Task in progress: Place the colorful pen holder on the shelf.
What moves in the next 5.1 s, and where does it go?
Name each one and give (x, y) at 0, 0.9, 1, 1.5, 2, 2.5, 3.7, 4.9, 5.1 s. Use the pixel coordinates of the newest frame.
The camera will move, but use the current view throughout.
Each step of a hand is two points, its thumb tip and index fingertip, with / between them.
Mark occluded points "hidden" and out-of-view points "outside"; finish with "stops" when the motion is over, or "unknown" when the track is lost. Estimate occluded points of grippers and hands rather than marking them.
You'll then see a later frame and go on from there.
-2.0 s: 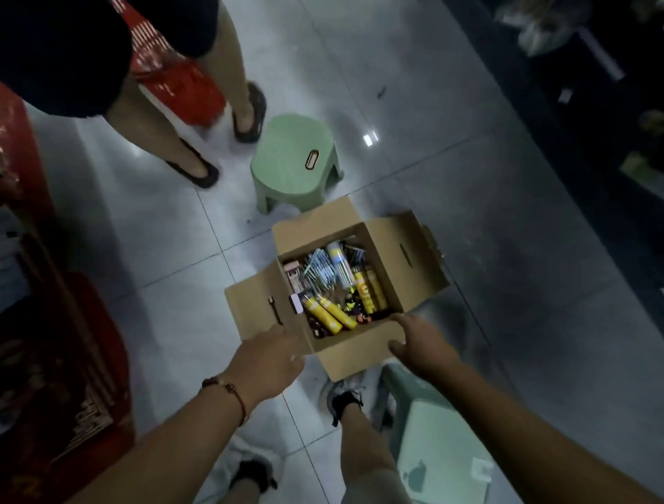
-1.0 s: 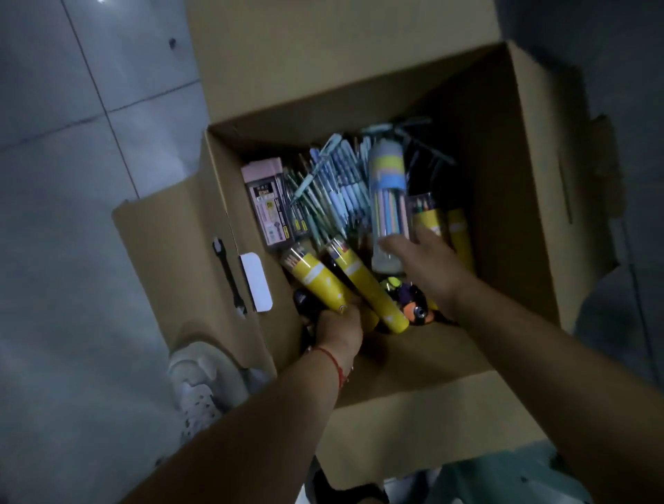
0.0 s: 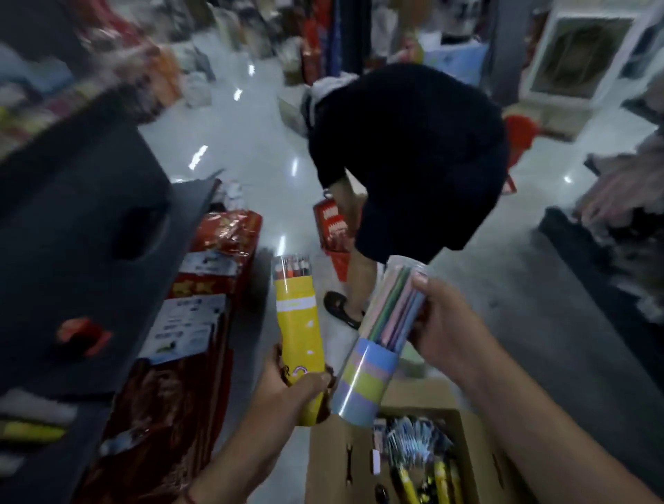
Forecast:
clear tube of pastel pencils: (380, 341) outside outside outside outside outside outside stops
yellow colored pencil tube: (301, 338) outside hidden hidden hidden hidden outside outside outside
right hand: (402, 280)/(383, 280) outside unknown

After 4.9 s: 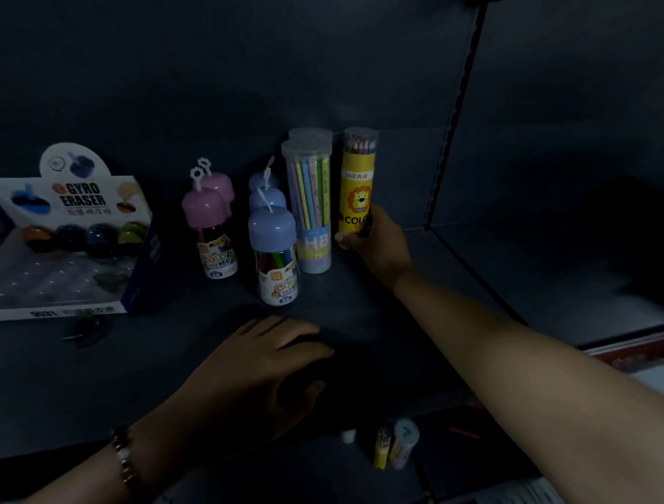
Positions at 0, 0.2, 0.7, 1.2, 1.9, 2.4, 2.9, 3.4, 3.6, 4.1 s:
left hand: (318, 384)/(330, 352) (318, 382)/(331, 350) (323, 383)/(335, 350) (323, 383)/(337, 348) (318, 411)/(338, 371) unknown
right hand: (338, 236)/(354, 212) (338, 233)/(355, 214) (300, 267)/(318, 228) (316, 264)/(330, 232) (379, 390)/(384, 330) unknown

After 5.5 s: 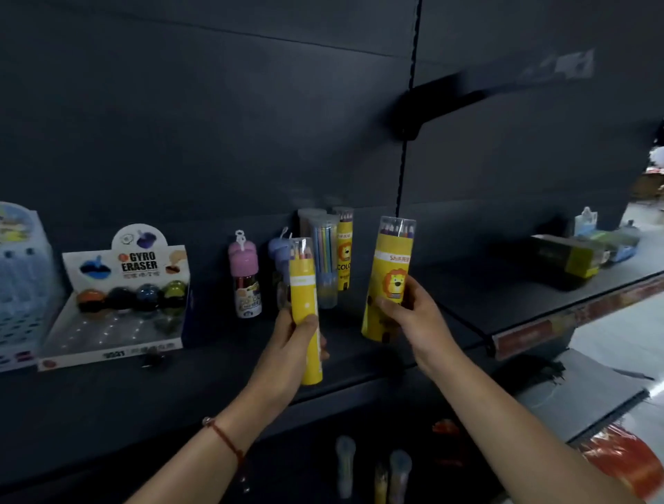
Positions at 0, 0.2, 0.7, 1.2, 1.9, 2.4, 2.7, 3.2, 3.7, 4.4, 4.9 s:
slim yellow colored pencil tube: (305, 311) (307, 315) (306, 316) (305, 305) (366, 286) (367, 266) (365, 264) stops
yellow colored pencil tube: (388, 279) (369, 270) (356, 258) (350, 257) stops
left hand: (312, 315)/(320, 311) (314, 315)/(320, 307) (314, 317)/(316, 306) (321, 310)/(323, 302) (361, 357)/(355, 329) (364, 363)/(360, 340) (363, 365)/(360, 347) (381, 423)/(388, 396) outside unknown
right hand: (375, 299)/(384, 275) (360, 292)/(368, 267) (347, 279)/(353, 257) (339, 312)/(341, 287) (363, 328)/(367, 305) (365, 301)/(361, 281) (365, 298)/(361, 278) (486, 473)/(481, 420) outside unknown

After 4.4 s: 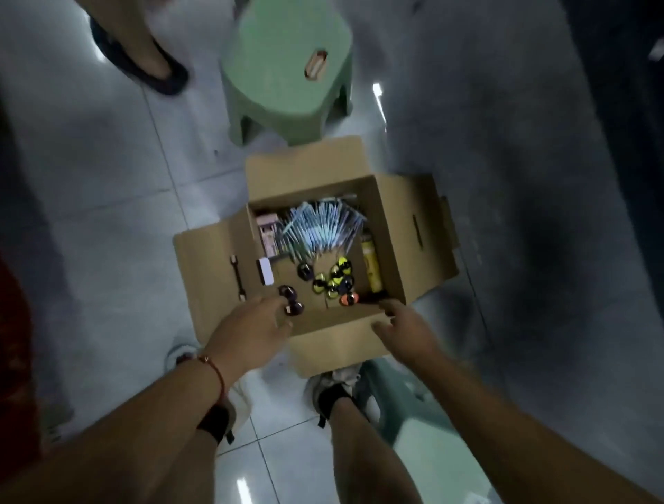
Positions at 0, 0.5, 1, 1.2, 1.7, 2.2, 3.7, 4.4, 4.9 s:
yellow colored pencil tube: (371, 263) (362, 258) (346, 260) (324, 253) hidden hidden hidden hidden hidden
left hand: (289, 321)/(289, 316) (284, 317)/(282, 289) (285, 317)/(284, 287) (285, 280)/(277, 259) unknown
right hand: (374, 323)/(376, 306) (357, 275)/(365, 280) (335, 275)/(345, 281) (317, 279)/(318, 278) unknown

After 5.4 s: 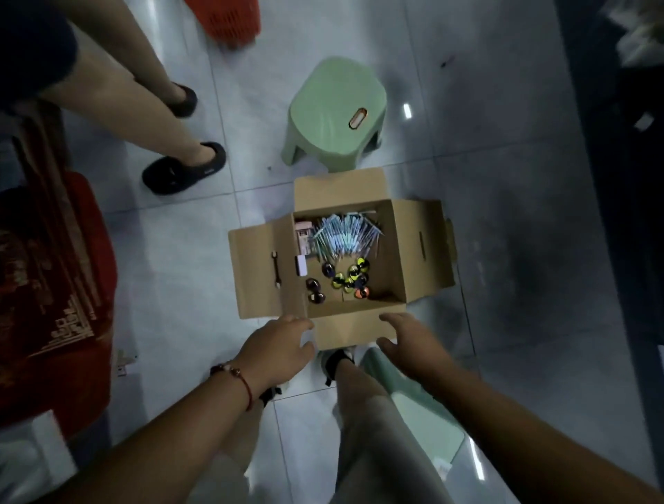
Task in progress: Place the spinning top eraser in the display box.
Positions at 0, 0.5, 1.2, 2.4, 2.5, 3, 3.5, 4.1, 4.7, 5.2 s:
left hand: (316, 340)/(315, 319) (344, 293)/(346, 280) (348, 288)/(351, 278) unknown
right hand: (377, 341)/(379, 314) (359, 287)/(360, 284) (360, 278)/(366, 278) unknown

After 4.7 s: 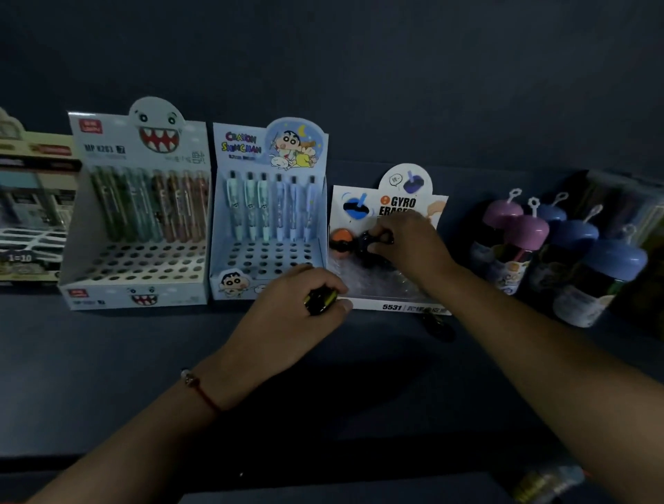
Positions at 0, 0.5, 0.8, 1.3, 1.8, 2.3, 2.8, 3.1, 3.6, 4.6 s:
yellow-green spinning top eraser: (322, 300) (320, 291) (331, 310) (368, 313) (476, 265) (434, 253) (428, 257) (428, 258) (435, 269) (435, 269)
yellow-green spinning top eraser: hidden hidden hidden (322, 311) hidden hidden hidden (334, 314) (334, 323) (385, 325)
left hand: (351, 304)/(350, 293) (352, 298)/(345, 274) (347, 274)/(345, 287) (323, 263)/(350, 294) (352, 311)/(373, 327) (347, 307)/(363, 329) (348, 303)/(359, 323) (365, 324)/(362, 300) (307, 250)/(367, 282) (383, 357)/(394, 308)
right hand: (371, 247)/(375, 238) (378, 251)/(385, 216) (342, 325)/(340, 278) (365, 320)/(381, 304) (480, 267)/(477, 247) (435, 241)/(446, 243) (423, 257)/(432, 250) (432, 259)/(432, 249) (327, 347)/(331, 292) (393, 340)/(405, 293)

